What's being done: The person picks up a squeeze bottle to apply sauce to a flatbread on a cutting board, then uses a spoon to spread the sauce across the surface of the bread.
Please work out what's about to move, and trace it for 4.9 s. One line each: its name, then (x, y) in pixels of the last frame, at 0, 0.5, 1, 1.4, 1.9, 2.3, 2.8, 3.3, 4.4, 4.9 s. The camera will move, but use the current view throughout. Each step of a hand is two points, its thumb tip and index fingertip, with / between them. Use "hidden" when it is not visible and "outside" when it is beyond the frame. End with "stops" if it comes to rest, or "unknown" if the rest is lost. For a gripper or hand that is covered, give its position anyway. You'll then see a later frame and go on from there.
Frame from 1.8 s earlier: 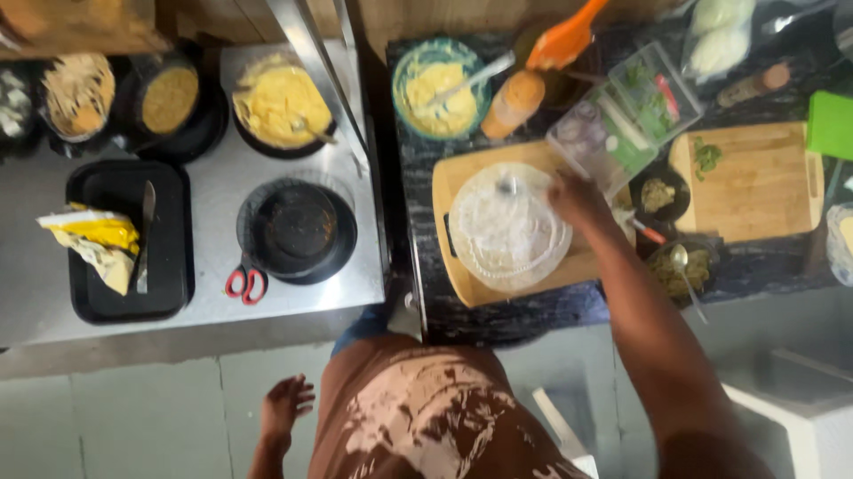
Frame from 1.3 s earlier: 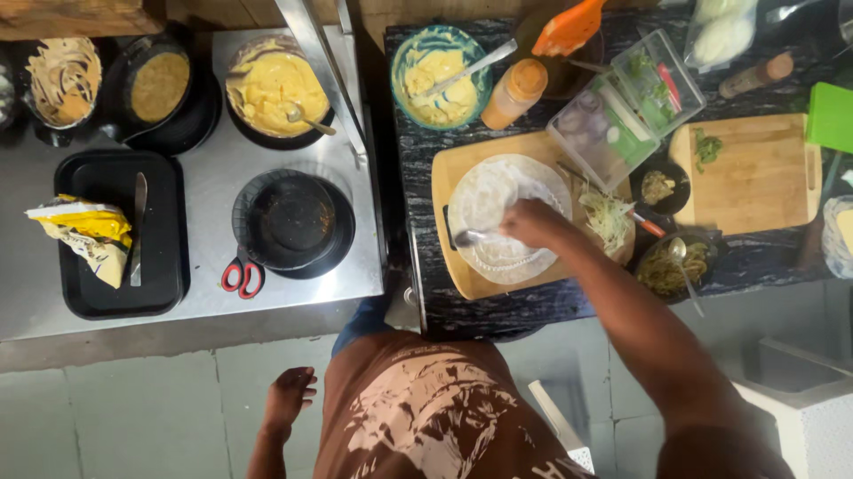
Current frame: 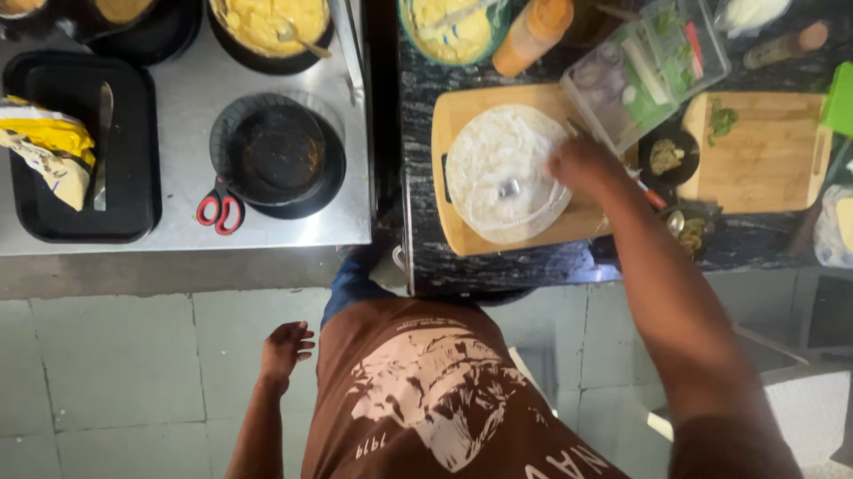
metal spoon: (528, 182) (496, 227) (523, 238) (518, 237) (493, 233) (531, 200) (488, 187) (532, 148) (490, 138) (491, 183)
left hand: (303, 325)/(307, 326) (297, 330)/(298, 333) (282, 301)/(283, 305) (280, 282)/(280, 285) (281, 299)/(281, 301) (293, 305)/(293, 308) (292, 313)/(292, 314) (277, 323)/(280, 323) (280, 306)/(282, 308) (276, 303)/(281, 303)
right hand: (533, 181)/(532, 182) (524, 199)/(524, 200) (536, 245)/(542, 251) (527, 251)/(530, 259) (523, 249)/(520, 243) (540, 232)/(538, 238) (523, 202)/(524, 204) (537, 165)/(540, 177) (502, 165)/(499, 167) (505, 187)/(504, 188)

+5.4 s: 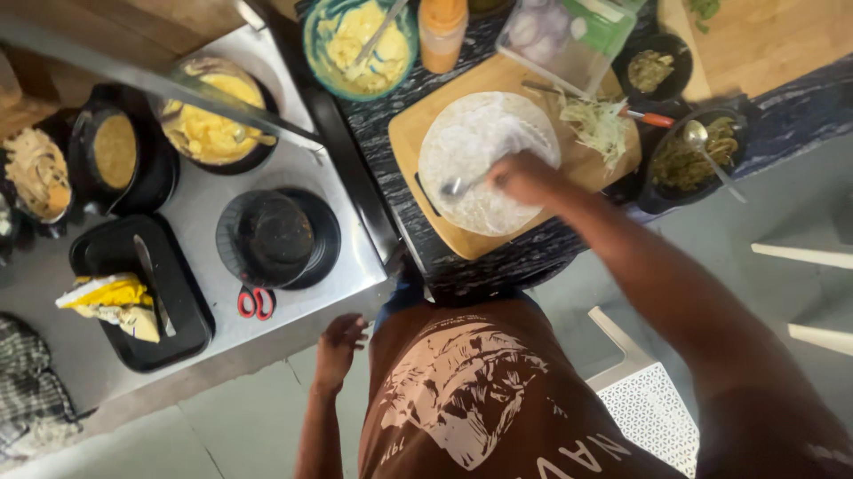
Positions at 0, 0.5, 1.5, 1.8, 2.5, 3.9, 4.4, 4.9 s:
metal spoon: (471, 182) (497, 131) (522, 113) (538, 134) (537, 106) (552, 202) (527, 199) (504, 200)
left hand: (359, 324)/(360, 320) (357, 329)/(361, 328) (375, 366)/(379, 364) (374, 367)/(377, 366) (366, 357)/(367, 357) (359, 356)/(362, 355) (351, 353)/(353, 351) (353, 364)/(356, 364)
right hand: (498, 173)/(498, 175) (526, 159)/(528, 163) (545, 131)/(548, 140) (564, 162)/(567, 164) (559, 110)/(565, 112) (559, 218)/(565, 232) (550, 218)/(553, 216) (532, 208)/(534, 205)

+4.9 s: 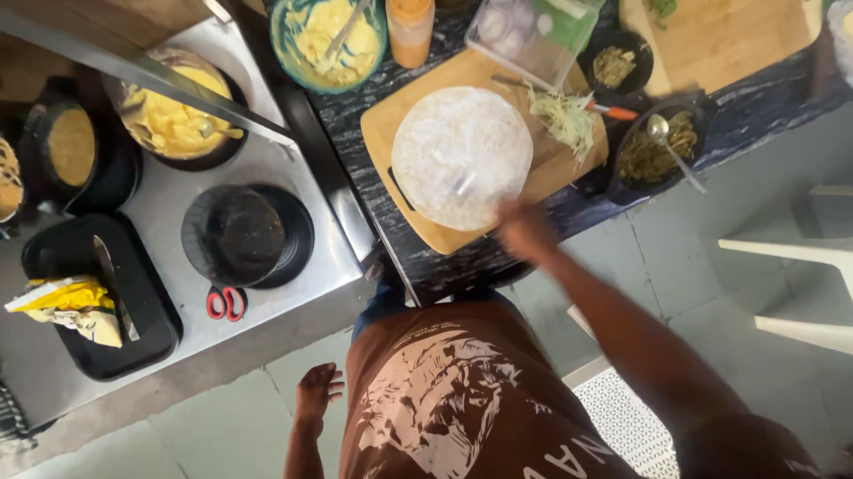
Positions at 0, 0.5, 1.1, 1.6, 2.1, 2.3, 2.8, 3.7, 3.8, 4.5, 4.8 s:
metal spoon: (480, 196) (504, 139) (459, 131) (413, 156) (483, 104) (436, 191) (479, 154) (506, 197) (473, 200) (479, 194) (483, 196)
left hand: (331, 367)/(334, 367) (325, 370)/(330, 368) (314, 374)/(320, 373) (310, 372)/(316, 373) (319, 366)/(325, 366) (325, 359)/(328, 359) (335, 344)/(340, 342) (328, 336)/(330, 335) (333, 341)/(334, 341) (327, 353)/(330, 351) (329, 351)/(332, 350)
right hand: (507, 203)/(510, 200) (508, 171)/(510, 167) (473, 149)/(477, 159) (441, 141)/(448, 148) (463, 145)/(470, 154) (461, 182)/(461, 179) (494, 166)/(496, 165) (512, 210)/(516, 216) (494, 215)/(500, 220) (479, 191)/(479, 189) (478, 192)/(488, 190)

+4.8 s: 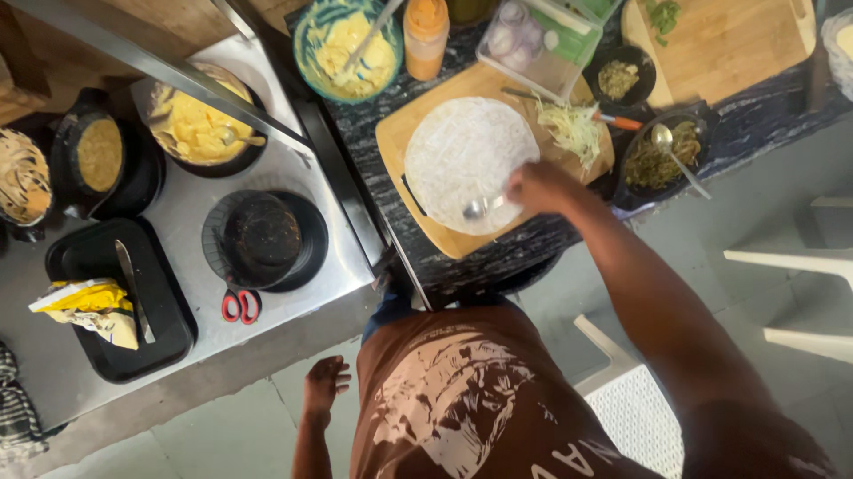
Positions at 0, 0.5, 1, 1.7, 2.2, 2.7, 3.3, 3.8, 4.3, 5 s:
metal spoon: (493, 204) (461, 191) (553, 211) (576, 191) (408, 246) (323, 291) (336, 269) (372, 263) (373, 238) (375, 250)
left hand: (339, 358)/(342, 357) (344, 357)/(347, 355) (339, 357)/(341, 357) (346, 329)/(347, 329) (422, 251)/(437, 257) (326, 305)/(342, 302) (341, 287)/(355, 285) (362, 278)/(375, 277) (377, 260)/(387, 260) (378, 269)/(391, 271)
right hand: (489, 200)/(498, 198) (483, 188)/(485, 187) (571, 217)/(589, 236) (582, 208)/(582, 219) (433, 276)/(427, 281) outside (497, 10)/(497, 13) (509, 11)/(506, 5) unknown

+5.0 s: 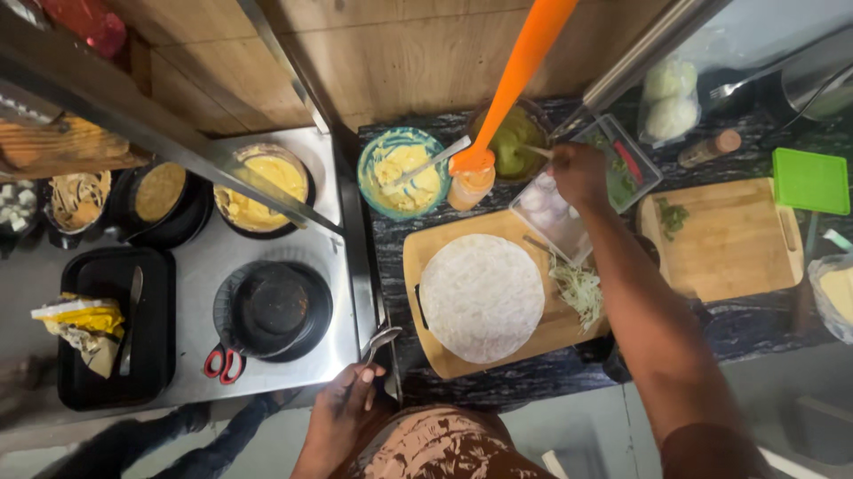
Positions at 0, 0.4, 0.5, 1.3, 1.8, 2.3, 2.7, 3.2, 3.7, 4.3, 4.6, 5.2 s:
metal spoon: (372, 353) (372, 351) (371, 353) (370, 362) (363, 356) (354, 388) (486, 405) (553, 396) (528, 281) (504, 310) (475, 299) (557, 279)
green chutney spoon: (536, 150) (538, 142) (534, 148) (547, 295) (550, 229) hidden hidden hidden hidden (544, 160) stops
left hand: (369, 373)/(379, 377) (369, 370)/(380, 377) (368, 374)/(379, 380) (367, 386)/(381, 388) (361, 380)/(375, 381) (357, 407)/(376, 410) (473, 432)/(484, 424) (391, 450)/(392, 438) (307, 449)/(316, 446) (280, 473)/(289, 472) (290, 458)/(297, 456) (294, 462)/(299, 460)
right hand: (559, 154)/(555, 157) (558, 150)/(553, 155) (555, 150)/(551, 152) (578, 326)/(573, 317) (572, 257)/(567, 261) unknown

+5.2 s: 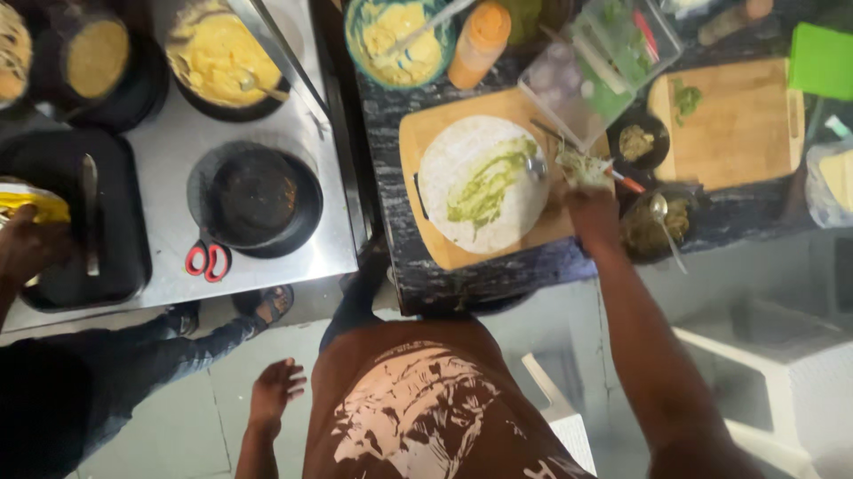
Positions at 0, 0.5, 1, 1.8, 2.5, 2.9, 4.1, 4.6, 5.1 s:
metal spoon: (553, 180) (510, 207) (494, 222) (510, 141) (543, 160) (516, 194) (552, 175) (504, 219) (525, 152)
left hand: (288, 363)/(294, 363) (298, 352)/(301, 351) (298, 359)/(302, 359) (300, 380)/(303, 378) (291, 383)/(295, 384) (324, 417)/(325, 414) (371, 404)/(371, 405) (376, 381)/(375, 381) (359, 360)/(358, 357)
right hand: (543, 209)/(546, 212) (539, 219)/(542, 220) (515, 220)/(519, 218) (524, 170)/(527, 168) (548, 188)/(544, 190) (535, 207)/(535, 205) (556, 196)/(557, 196) (529, 199)/(531, 198) (519, 173)/(515, 173)

